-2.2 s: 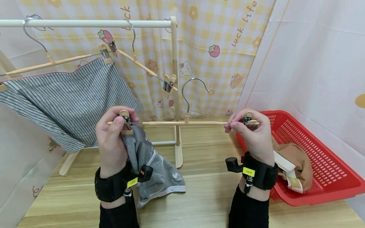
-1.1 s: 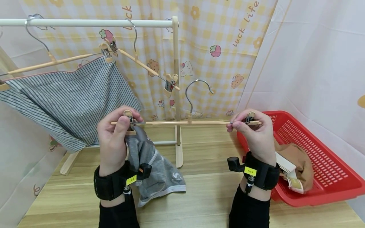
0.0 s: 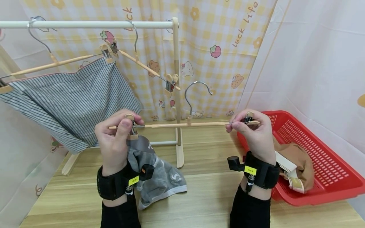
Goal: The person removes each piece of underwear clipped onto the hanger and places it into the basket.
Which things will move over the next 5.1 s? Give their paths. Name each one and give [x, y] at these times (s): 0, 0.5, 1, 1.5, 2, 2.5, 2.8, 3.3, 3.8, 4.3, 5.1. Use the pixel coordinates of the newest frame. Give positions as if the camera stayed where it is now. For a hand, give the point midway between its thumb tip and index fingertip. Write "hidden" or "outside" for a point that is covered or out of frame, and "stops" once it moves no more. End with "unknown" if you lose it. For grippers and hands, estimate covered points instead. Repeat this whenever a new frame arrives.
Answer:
wooden clip hanger: [189, 125] [190, 127] [191, 127] [192, 127] [195, 128] [195, 128] [195, 127] [195, 127] [196, 124] [196, 125] [198, 128]
gray underwear: [156, 174] [155, 176] [154, 177] [153, 178] [154, 179] [155, 187] stops
left hand: [132, 123] [134, 124] [135, 126] [136, 126] [138, 131] [138, 130] [139, 128] [141, 126] [142, 121] [146, 121] [149, 121]
right hand: [231, 123] [232, 124] [233, 124] [233, 124] [236, 123] [236, 123] [236, 122] [236, 123] [237, 121] [238, 122] [248, 125]

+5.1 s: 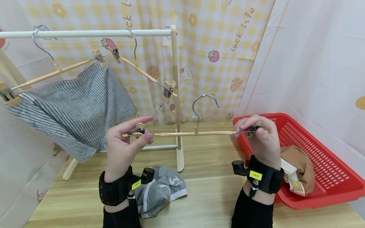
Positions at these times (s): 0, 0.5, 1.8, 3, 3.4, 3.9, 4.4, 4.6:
wooden clip hanger: [196, 133] [192, 134] [191, 131] [180, 131] stops
gray underwear: [160, 191] [160, 191] [160, 191] [160, 191] [160, 191] [160, 191] [149, 198] [150, 198]
left hand: [148, 127] [147, 131] [143, 131] [129, 132] stops
right hand: [246, 129] [243, 132] [241, 122] [212, 114] [164, 138] [136, 177] [138, 183] [137, 181]

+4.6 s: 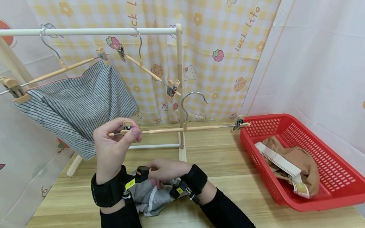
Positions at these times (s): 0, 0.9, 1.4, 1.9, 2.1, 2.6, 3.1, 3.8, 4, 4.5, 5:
wooden clip hanger: [184, 129] [183, 130] [180, 127] [180, 127] [180, 127] [180, 127] [179, 128] [179, 127] [179, 127] [177, 127] [172, 124]
gray underwear: [154, 194] [155, 193] [171, 178] [180, 173] [191, 166] [198, 162] [197, 163] [211, 144] [212, 142] [256, 115] [274, 127]
left hand: [135, 130] [130, 129] [126, 128] [127, 128] [126, 128] [126, 129] [125, 129] [124, 129] [124, 129] [123, 129] [117, 128]
right hand: [140, 179] [143, 172] [170, 145] [188, 134] [202, 128] [214, 123] [215, 120] [226, 115] [232, 112] [274, 114] [292, 121]

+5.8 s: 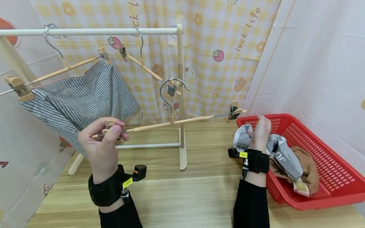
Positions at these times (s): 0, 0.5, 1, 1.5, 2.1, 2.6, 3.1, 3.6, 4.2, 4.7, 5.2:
wooden clip hanger: [172, 123] [172, 123] [172, 123] [169, 121] [113, 98] [95, 92] [105, 92] [119, 86] [102, 69] [108, 65] [114, 68]
gray underwear: [277, 151] [286, 156] stops
left hand: [117, 126] [116, 127] [117, 127] [111, 127] [61, 128] [49, 132] [74, 110] [96, 102] [78, 89] [85, 82] [89, 78]
right hand: [258, 114] [252, 115] [240, 115] [248, 116] [287, 115] [273, 113] [276, 114] [272, 112] stops

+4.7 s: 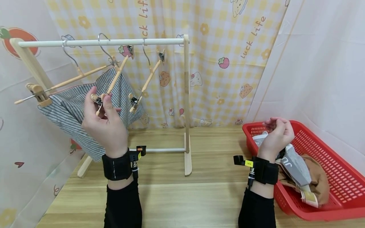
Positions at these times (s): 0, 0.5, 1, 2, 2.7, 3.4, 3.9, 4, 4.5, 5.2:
wooden clip hanger: [82, 75] [82, 75] [82, 75] [82, 75] [83, 76] [70, 67] [72, 94] [74, 100] [84, 113] [130, 127]
striped underwear: [77, 114] [77, 114] [77, 114] [77, 114] [96, 112] [95, 105] [100, 127] [103, 131] [103, 143] [122, 154]
left hand: [98, 89] [101, 84] [70, 117] [26, 139] [46, 83] [34, 70] [31, 117] [33, 126] [45, 137] [97, 132]
right hand: [276, 119] [275, 118] [256, 115] [181, 99] [181, 100] [181, 99] [181, 99] [182, 99] [181, 99] [298, 128]

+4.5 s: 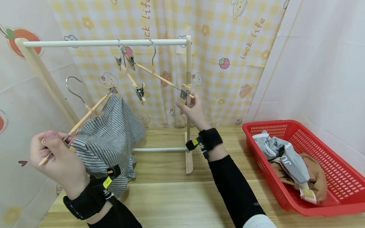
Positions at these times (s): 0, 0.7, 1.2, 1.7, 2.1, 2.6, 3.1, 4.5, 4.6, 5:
wooden clip hanger: [91, 111] [134, 126] [163, 142] [166, 133] [175, 126] [193, 122] [186, 124] stops
striped underwear: [108, 141] [131, 149] [152, 159] [161, 158] [186, 158] [194, 160] [191, 161] [179, 176] stops
left hand: [52, 135] [102, 131] [134, 139] [122, 138] [122, 124] [138, 115] [133, 116] [144, 119] stops
right hand: [182, 99] [297, 126] [278, 122] [240, 114] [225, 118] [247, 117] [238, 119] [244, 120] [244, 120] [241, 121]

